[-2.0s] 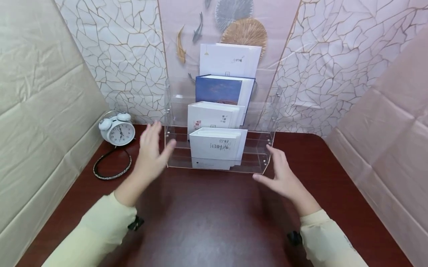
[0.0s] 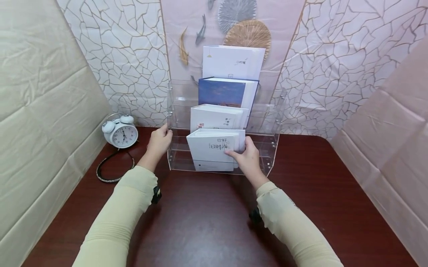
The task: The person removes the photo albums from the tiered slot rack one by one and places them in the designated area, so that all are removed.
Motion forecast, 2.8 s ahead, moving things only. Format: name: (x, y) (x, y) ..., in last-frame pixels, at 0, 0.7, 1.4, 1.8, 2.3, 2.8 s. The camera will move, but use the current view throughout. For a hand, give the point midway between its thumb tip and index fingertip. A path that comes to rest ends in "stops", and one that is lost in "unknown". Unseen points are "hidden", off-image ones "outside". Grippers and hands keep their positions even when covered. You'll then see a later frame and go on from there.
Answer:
white photo album with black lettering: (215, 151) (212, 149) (214, 145) (216, 143) (220, 138) (240, 133)
right hand: (236, 147) (233, 144) (236, 139) (239, 135) (243, 132) (265, 126)

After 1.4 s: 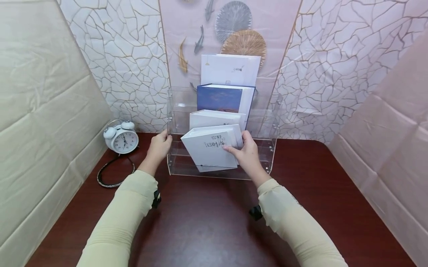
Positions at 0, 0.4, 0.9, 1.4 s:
white photo album with black lettering: (213, 149) (214, 147) (217, 142) (237, 137)
right hand: (234, 143) (236, 139) (240, 136) (261, 130)

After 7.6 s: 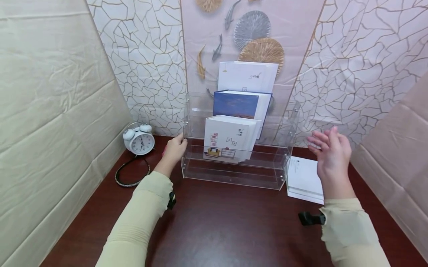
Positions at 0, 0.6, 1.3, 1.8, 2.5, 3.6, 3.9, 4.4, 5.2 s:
white photo album with yellow armchair drawing: (230, 139) (230, 139) (230, 139) (231, 140) (230, 140) (232, 137) (234, 135) (239, 131) (252, 124)
right hand: (331, 130) (283, 119) (267, 123) (257, 129) (248, 139) (249, 135) (252, 133) (258, 128) (270, 124)

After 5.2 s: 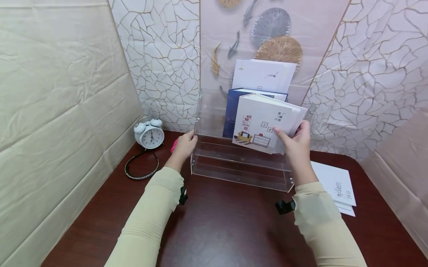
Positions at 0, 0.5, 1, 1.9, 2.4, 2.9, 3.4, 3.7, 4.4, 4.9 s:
white photo album with yellow armchair drawing: (266, 125) (274, 131) (283, 146) (269, 187) (258, 209) (255, 218) (252, 221) stops
right hand: (285, 125) (296, 132) (306, 145) (293, 179) (281, 198) (277, 206) stops

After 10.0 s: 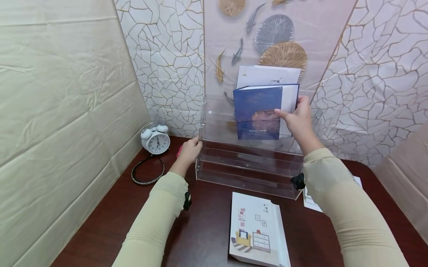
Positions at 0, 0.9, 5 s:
blue photo album with landscape cover: (265, 113) (285, 99) hidden
right hand: (288, 105) (310, 94) unknown

